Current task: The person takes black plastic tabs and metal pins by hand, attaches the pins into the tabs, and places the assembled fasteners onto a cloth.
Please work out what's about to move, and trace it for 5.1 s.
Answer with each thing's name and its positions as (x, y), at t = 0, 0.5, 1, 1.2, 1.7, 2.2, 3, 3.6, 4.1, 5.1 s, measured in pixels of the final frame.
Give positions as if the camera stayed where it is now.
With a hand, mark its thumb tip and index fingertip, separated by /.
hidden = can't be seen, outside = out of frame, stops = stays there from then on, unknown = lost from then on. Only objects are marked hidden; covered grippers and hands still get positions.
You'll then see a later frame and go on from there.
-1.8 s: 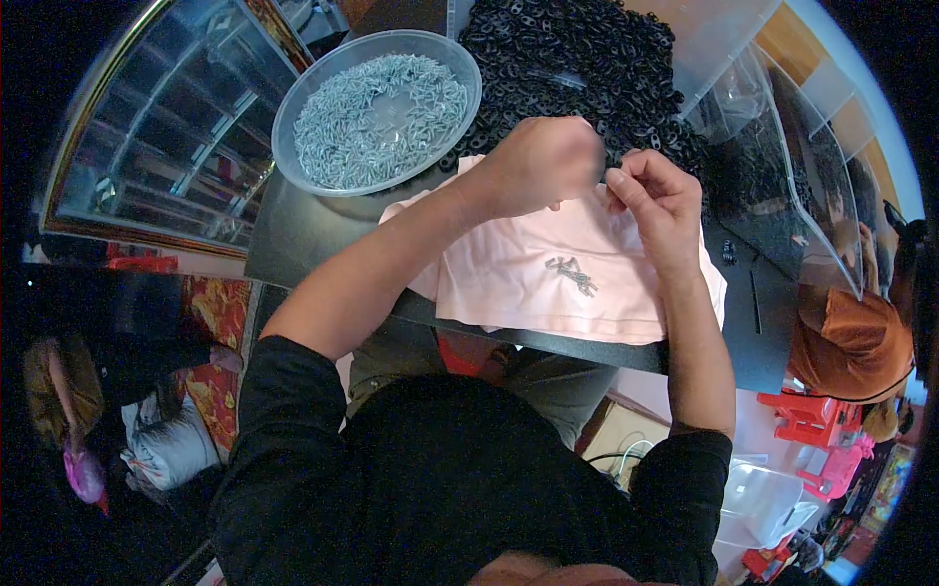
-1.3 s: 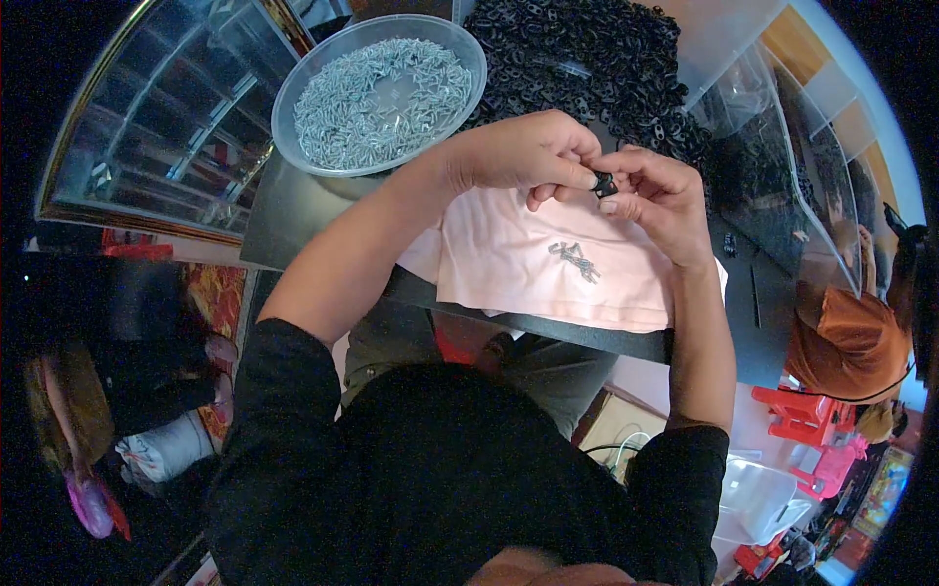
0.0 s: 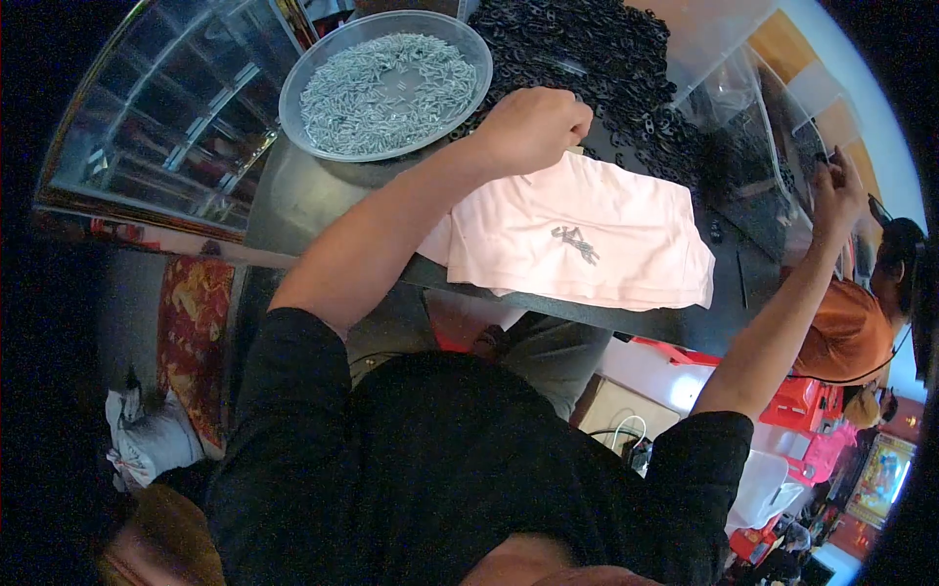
left hand: (573, 132)/(570, 132) (568, 135)/(570, 135) (584, 151)/(578, 146) (581, 157)/(578, 154) (583, 124)/(571, 136) (580, 170)/(572, 161) (579, 145)/(566, 151) (559, 116)/(563, 111) (550, 95)/(553, 95) (551, 91)/(553, 95)
right hand: (832, 159)/(838, 144) (592, 230)/(584, 218) (598, 185)/(605, 185) (600, 161)/(605, 155) (655, 116)/(656, 122) (607, 136)/(615, 134) (605, 129)/(608, 124) (586, 110)/(587, 105) (572, 111)/(572, 115) (575, 111)/(574, 120)

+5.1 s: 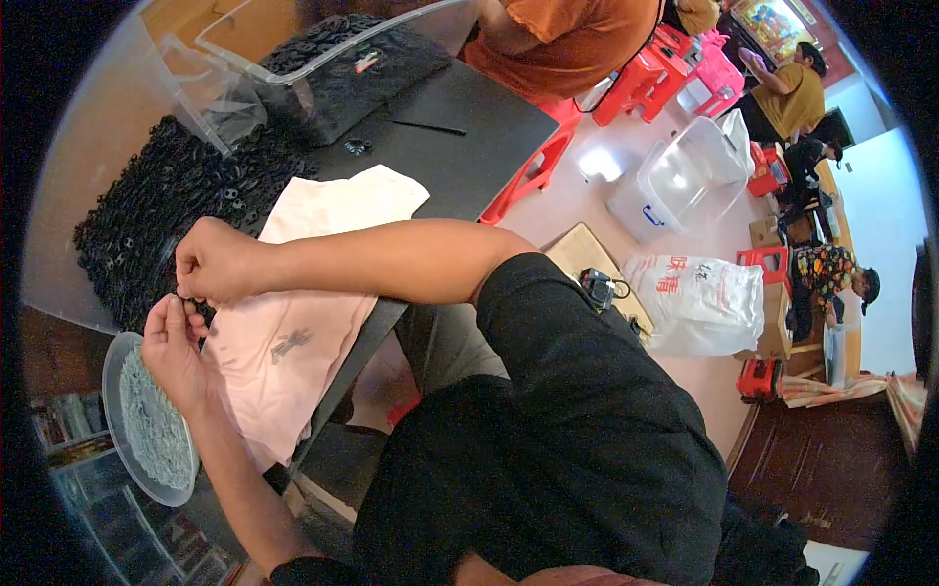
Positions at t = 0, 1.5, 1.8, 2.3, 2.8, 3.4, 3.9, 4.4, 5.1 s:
black plastic tab: (185, 299) (193, 276) (192, 279) (186, 293) (186, 298) (182, 297) (196, 267) (194, 203) (194, 205)
left hand: (171, 301)/(177, 296) (184, 287)/(192, 279) (185, 287)/(194, 283) (181, 300)/(187, 295) (179, 300)/(184, 300) (177, 304)/(180, 304) (187, 289)/(186, 285) (153, 251)/(150, 243) (147, 233)/(151, 236)
right hand: (187, 292)/(194, 295) (196, 274)/(202, 274) (196, 273)/(201, 274) (192, 290)/(198, 287) (191, 296)/(198, 288) (186, 298)/(193, 296) (200, 263)/(205, 262) (200, 202)/(193, 196) (198, 205)/(191, 201)

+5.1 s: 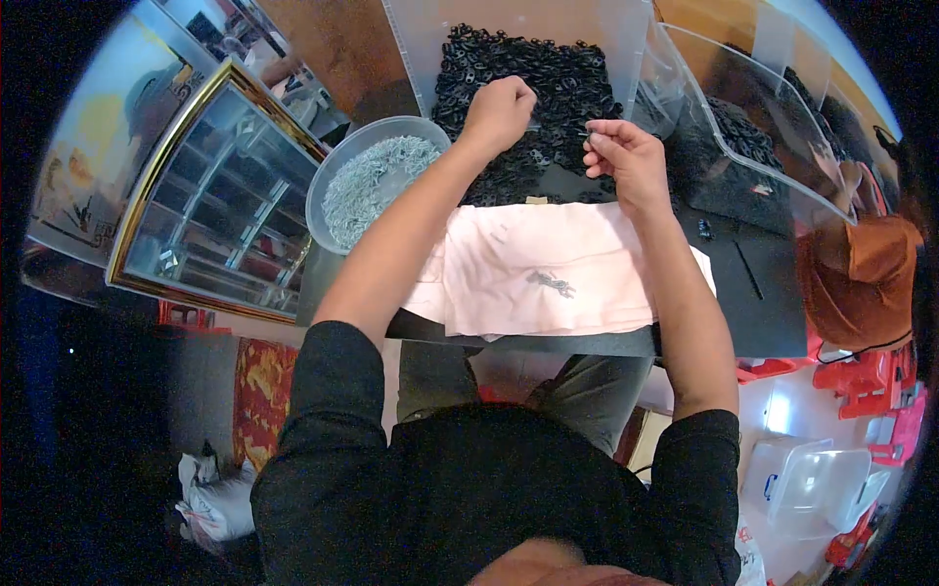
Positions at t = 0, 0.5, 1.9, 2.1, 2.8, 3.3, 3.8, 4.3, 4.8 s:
black plastic tab: (588, 130) (568, 144) (557, 156) (553, 162) (556, 164) (547, 165) (545, 171) (545, 190) (545, 187)
black plastic tab: hidden (530, 158) (538, 166) (535, 163) (539, 162) (542, 166) (540, 171) (543, 191) (543, 188)
left hand: (530, 98)/(528, 103) (515, 153)/(523, 151) (528, 170)/(536, 167) (523, 165)/(534, 163) (531, 166)/(537, 166) (535, 170)/(541, 171) (534, 172)/(540, 180) (537, 191)/(538, 201) (541, 192)/(542, 200)
right hand: (592, 135)/(588, 125) (576, 146)/(569, 134) (566, 157)/(560, 147) (560, 163)/(556, 155) (560, 167)/(557, 159) (553, 170)/(553, 161) (546, 178)/(541, 159) (547, 202)/(534, 182) (541, 197)/(533, 182)

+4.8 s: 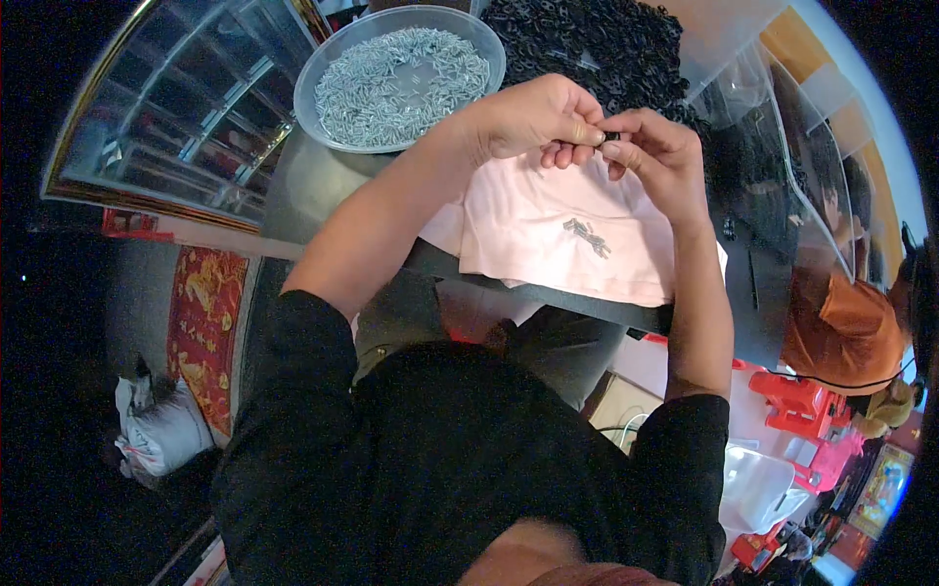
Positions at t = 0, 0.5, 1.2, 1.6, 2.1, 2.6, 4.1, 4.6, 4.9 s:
black plastic tab: (612, 136) (828, 163) hidden hidden hidden hidden hidden hidden hidden
black plastic tab: (609, 136) (828, 163) hidden hidden hidden hidden hidden hidden hidden
black plastic tab: hidden hidden hidden (649, 143) (652, 142) (625, 143) (620, 141) (658, 130) (655, 127)
small metal pin: hidden hidden hidden hidden (624, 158) (617, 141) (616, 140) hidden hidden
left hand: (605, 140)/(599, 147) (597, 151)/(594, 150) (588, 225)/(590, 220) (596, 214)/(595, 206) (612, 159)/(613, 160) (609, 136)/(608, 146) (612, 140)/(607, 143) (580, 24)/(578, 18) (559, 31)/(554, 23)
right hand: (606, 145)/(601, 126) (821, 157)/(834, 144) (653, 160)/(651, 146) (653, 144)/(659, 143) (646, 146)/(649, 139) (638, 145)/(630, 133) (623, 143)/(624, 150) (662, 129)/(662, 134) (659, 129)/(657, 135)

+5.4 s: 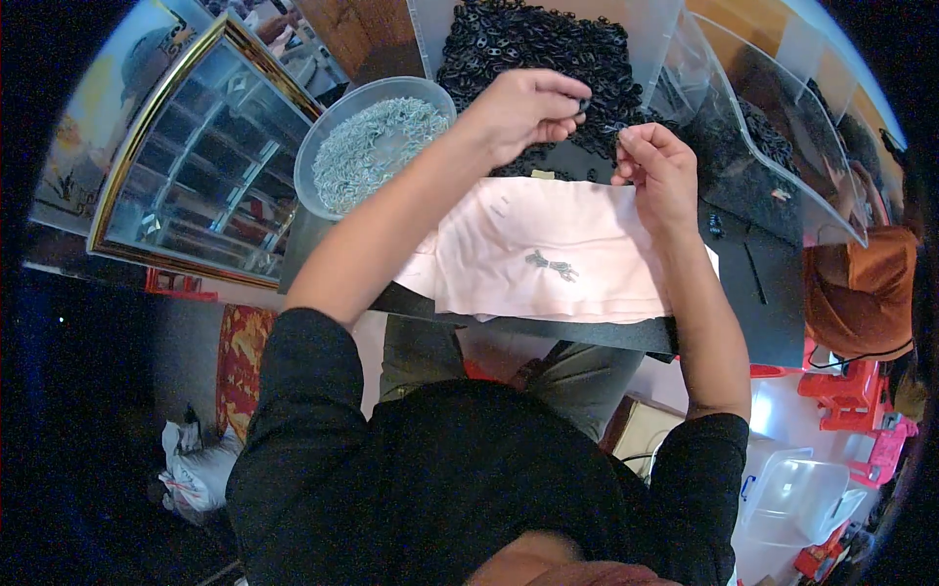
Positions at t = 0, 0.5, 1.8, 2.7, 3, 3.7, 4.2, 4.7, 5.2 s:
black plastic tab: (619, 133) (592, 148) (583, 156) (582, 157) (582, 157) (578, 156) (572, 154) (570, 179) (599, 140)
black plastic tab: (584, 105) (562, 148) (564, 149) (563, 146) (564, 147) (567, 148) (569, 151) (568, 179) (599, 140)
left hand: (573, 103)/(585, 96) (550, 149)/(561, 143) (557, 151)/(558, 145) (558, 151)/(560, 143) (558, 151)/(559, 144) (561, 153)/(563, 145) (560, 157)/(563, 138) (560, 177)/(559, 147) (557, 158)/(559, 143)
right hand: (625, 132)/(623, 139) (595, 149)/(596, 155) (590, 155)/(588, 161) (588, 155)/(588, 162) (588, 154)/(590, 161) (585, 157)/(584, 163) (575, 164)/(578, 146) (567, 192)/(565, 171) (616, 154)/(609, 128)

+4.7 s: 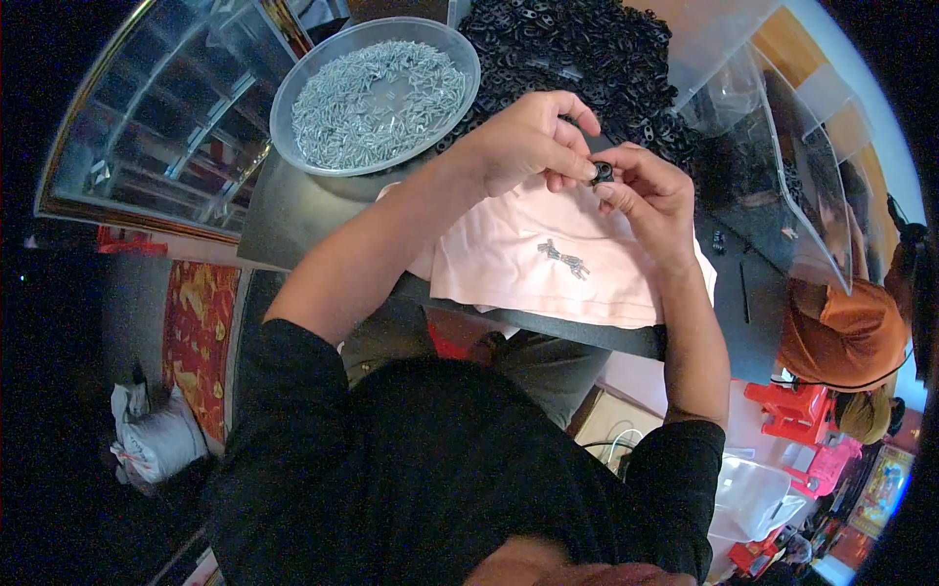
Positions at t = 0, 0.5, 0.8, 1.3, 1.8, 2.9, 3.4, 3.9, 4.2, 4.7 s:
black plastic tab: (603, 173) (647, 143) (845, 178) hidden hidden hidden hidden hidden hidden hidden
black plastic tab: (600, 173) (647, 143) (845, 178) hidden hidden hidden hidden hidden hidden hidden
left hand: (595, 170)/(593, 135) (596, 149)/(595, 131) (582, 145)/(577, 138) (575, 138)/(569, 134) (575, 212)/(577, 201) (586, 191)/(573, 190) (576, 206)/(572, 202) (574, 204)/(579, 198) (572, 177)/(586, 157) (578, 183)/(588, 157)
right hand: (597, 187)/(598, 162) (660, 161)/(661, 134) (847, 176)/(853, 160) (633, 174)/(631, 161) (625, 163)/(627, 150) (614, 155)/(619, 151) (621, 152)/(627, 145) (610, 170)/(608, 158) (601, 184)/(601, 178) (588, 184)/(591, 187)

